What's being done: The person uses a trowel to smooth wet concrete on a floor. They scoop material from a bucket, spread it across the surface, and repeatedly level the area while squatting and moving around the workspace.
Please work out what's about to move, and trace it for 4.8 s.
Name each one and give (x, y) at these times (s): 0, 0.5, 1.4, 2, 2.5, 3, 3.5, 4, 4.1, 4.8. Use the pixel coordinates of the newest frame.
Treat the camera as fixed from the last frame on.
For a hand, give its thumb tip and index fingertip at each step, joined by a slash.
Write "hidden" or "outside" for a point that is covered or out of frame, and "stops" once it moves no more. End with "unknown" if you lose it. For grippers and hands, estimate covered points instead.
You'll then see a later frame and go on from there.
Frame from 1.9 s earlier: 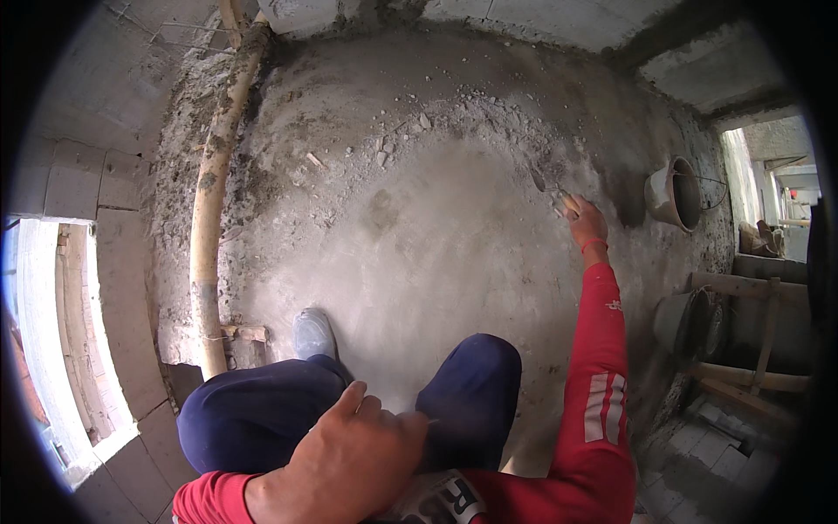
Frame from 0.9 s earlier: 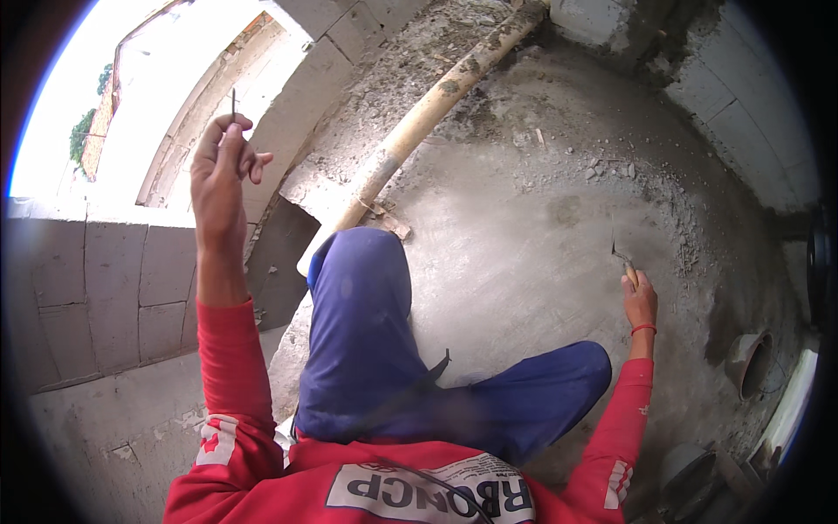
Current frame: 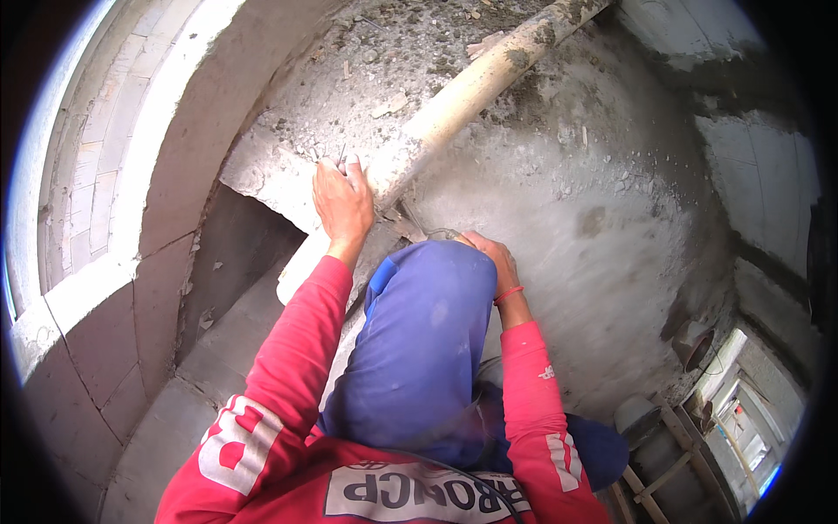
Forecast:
steel trowel with wooden handle: (439, 232) (444, 227) (434, 208) (468, 211) (526, 207) (531, 210) (600, 230) (598, 224) (518, 201) (484, 166)
right hand: (459, 243)/(463, 243) (474, 236)/(478, 232) (467, 222)/(472, 217) (500, 229)/(506, 224) (560, 227)/(566, 222) (554, 237)/(558, 230) (604, 254)/(611, 251) (600, 250)/(605, 247) (540, 231)/(543, 224) (504, 192)/(508, 184)

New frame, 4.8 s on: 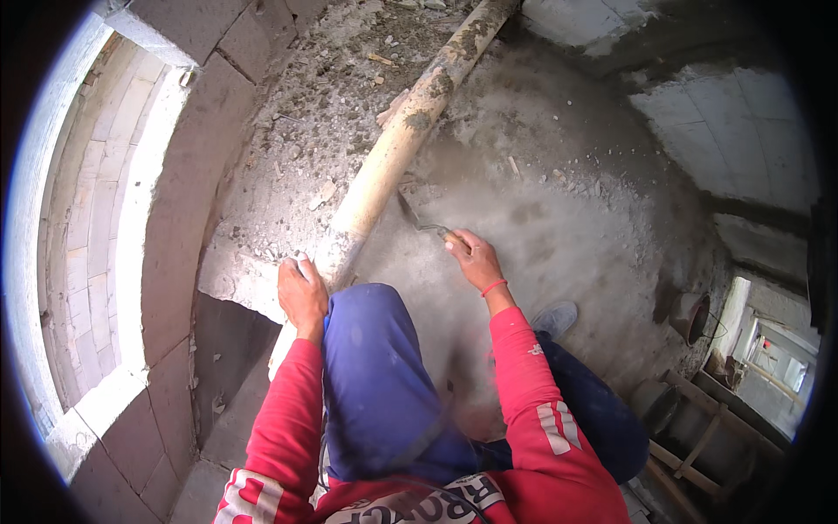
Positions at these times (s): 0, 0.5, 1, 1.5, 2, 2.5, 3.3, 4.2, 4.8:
steel trowel with wooden handle: (423, 225) (453, 199) (437, 228) (433, 234) (452, 230) (398, 215) (543, 203) (603, 228) (344, 193)
thin metal nail: (295, 258) (298, 256) (290, 257) (289, 258) (300, 257) (299, 259) (299, 256) (305, 258) (275, 302)
left hand: (302, 258)/(299, 271) (302, 253)/(300, 264) (297, 255)/(296, 268) (299, 254)/(295, 264) (303, 256)/(300, 267) (307, 258)/(300, 270) (305, 254)/(298, 266) (310, 255)/(303, 266) (283, 302)/(279, 307)
right hand: (446, 246)/(450, 236) (475, 221)/(482, 213) (473, 243)/(479, 235) (471, 246)/(476, 237) (472, 251)/(472, 248) (412, 222)/(417, 223) (535, 226)/(541, 224) (593, 244)/(597, 246) (375, 202)/(380, 178)

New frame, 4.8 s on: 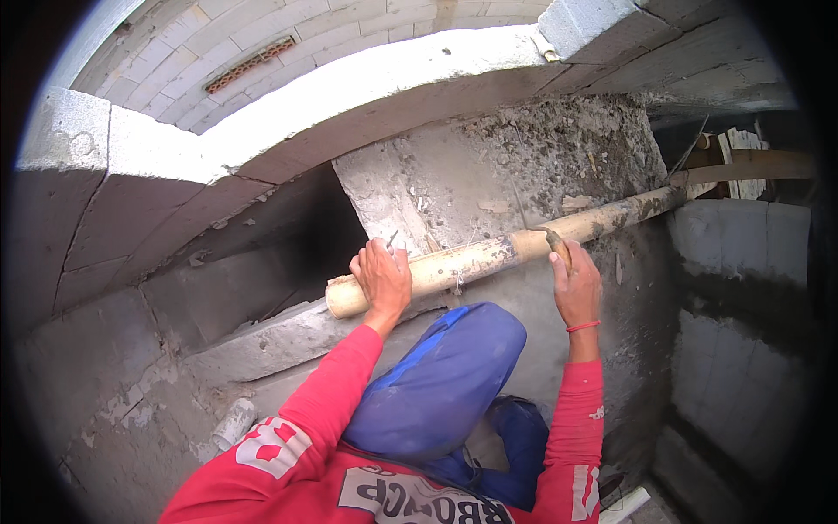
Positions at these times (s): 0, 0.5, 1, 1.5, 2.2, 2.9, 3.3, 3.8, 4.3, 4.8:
steel trowel with wooden handle: (536, 228) (427, 204) (459, 203) (461, 220) (433, 190) (440, 172) (444, 177) (488, 171) (484, 169) (476, 155)
thin metal nail: (392, 240) (402, 247) (406, 251) (404, 252) (402, 255) (401, 255) (400, 253) (395, 256) stops
left hand: (401, 247)/(388, 246) (412, 254)/(394, 254) (415, 254)/(397, 257) (412, 256)/(395, 260) (410, 260)/(394, 263) (409, 254)/(393, 263) (406, 254)/(391, 263) (404, 253)/(389, 264) stops
right hand: (554, 255)/(564, 243) (456, 214)/(460, 204) (486, 212)/(487, 204) (492, 218)/(490, 209) (463, 198)/(466, 195) (467, 186)/(471, 184) (476, 188)/(479, 183) (511, 185)/(517, 182) (493, 192)/(496, 196) (466, 179)/(463, 182)

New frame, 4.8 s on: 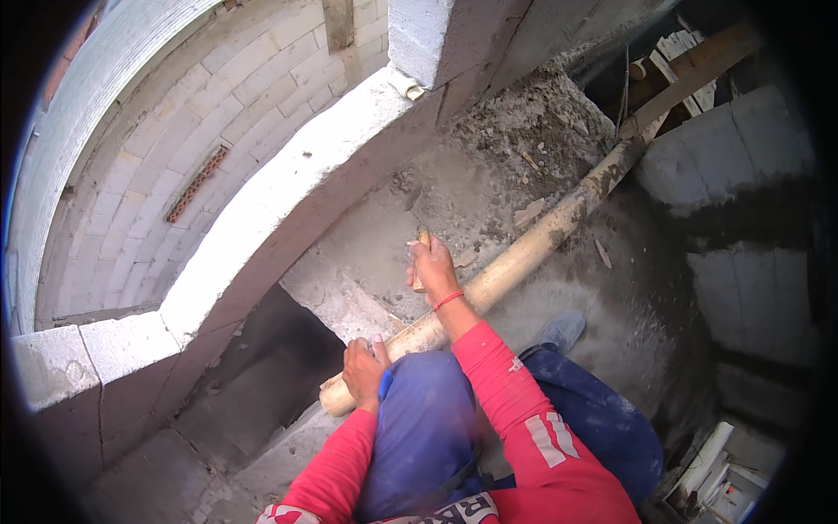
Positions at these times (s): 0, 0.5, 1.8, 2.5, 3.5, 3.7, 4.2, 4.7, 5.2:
steel trowel with wooden handle: (414, 215) (383, 212) (390, 232) (433, 210) (432, 209) (426, 197) (442, 169) (437, 167) (467, 141)
right hand: (414, 244)/(414, 246) (379, 241)/(382, 242) (400, 261)/(410, 253) (417, 237)/(424, 235) (422, 230)/(429, 231) (420, 221)/(427, 223) (432, 189)/(438, 193) (431, 179)/(438, 183) (465, 160)/(465, 162)

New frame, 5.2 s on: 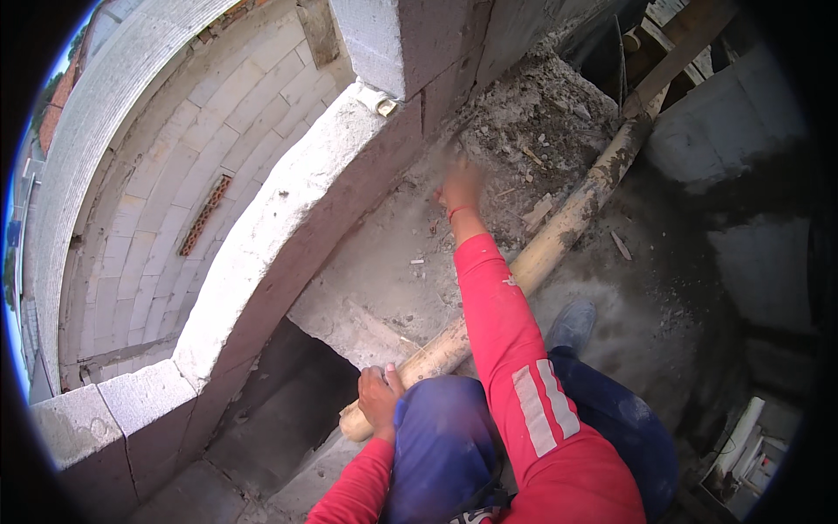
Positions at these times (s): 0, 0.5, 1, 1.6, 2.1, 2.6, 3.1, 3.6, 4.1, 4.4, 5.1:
steel trowel with wooden handle: (456, 147) (469, 145) (488, 194) (689, 301) (736, 371) (745, 358) (746, 388) (673, 344) (496, 353) (471, 360) (500, 350)
thin metal nail: (385, 369) (386, 370) (375, 371) (423, 259) (405, 248) (390, 239) (415, 286) (282, 403) (352, 382) stops
small wood scrap with string: (470, 272) (470, 272) (470, 272) (470, 272) (470, 272) (470, 272) (470, 272) (302, 387) hidden hidden hidden
left hand: (391, 366)/(385, 378) (390, 367)/(384, 378) (386, 366)/(380, 378) (420, 263)/(422, 258) (506, 219)/(503, 210) (393, 244)/(397, 245) (428, 294)/(426, 303) (292, 396)/(294, 408) (356, 379)/(355, 385) stops
right hand: (455, 167)/(457, 168) (460, 164)/(461, 166) (475, 205)/(472, 208) (684, 344)/(681, 342) (720, 413)/(719, 401) (725, 408)/(727, 386) (727, 429)/(728, 411) (665, 385)/(663, 374) (520, 371)/(523, 365) (504, 365)/(505, 354) (528, 358)/(525, 348)

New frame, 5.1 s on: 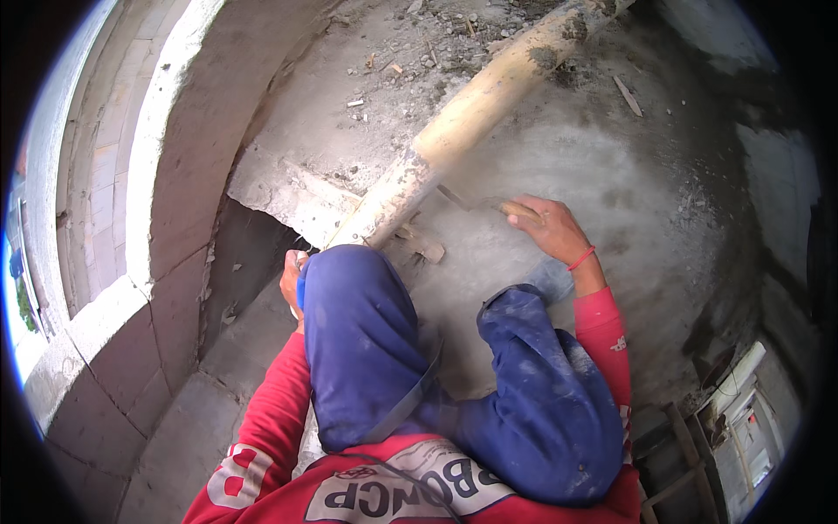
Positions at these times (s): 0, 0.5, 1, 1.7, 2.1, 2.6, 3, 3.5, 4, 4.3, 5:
steel trowel with wooden handle: (471, 206) (444, 203) (496, 184) (526, 147) (594, 132) (596, 132) (639, 118) (669, 170) (678, 193) (592, 135) (629, 161)
long pointed wood splinter: (627, 96) (627, 96) (627, 96) (627, 96) (627, 96) (627, 96) (653, 111) (694, 167) (696, 168) (705, 172) (705, 172)
left hand: (300, 252)/(303, 264) (300, 256)/(300, 266) (301, 257)/(301, 267) (302, 252)/(303, 262) (298, 253)/(299, 261) (295, 248)/(297, 257) (297, 244)/(299, 253) (298, 240)/(300, 250) (297, 242)/(299, 252) (293, 237)/(294, 247) (300, 255)/(303, 266)
right hand: (507, 217)/(505, 205) (472, 216)/(475, 205) (530, 209)/(536, 198) (539, 177)/(545, 171) (591, 166)/(597, 165) (594, 166)/(599, 165) (627, 143)/(632, 146) (653, 188)/(657, 190) (670, 215)/(677, 217) (626, 173)/(631, 169) (625, 197)/(625, 204)

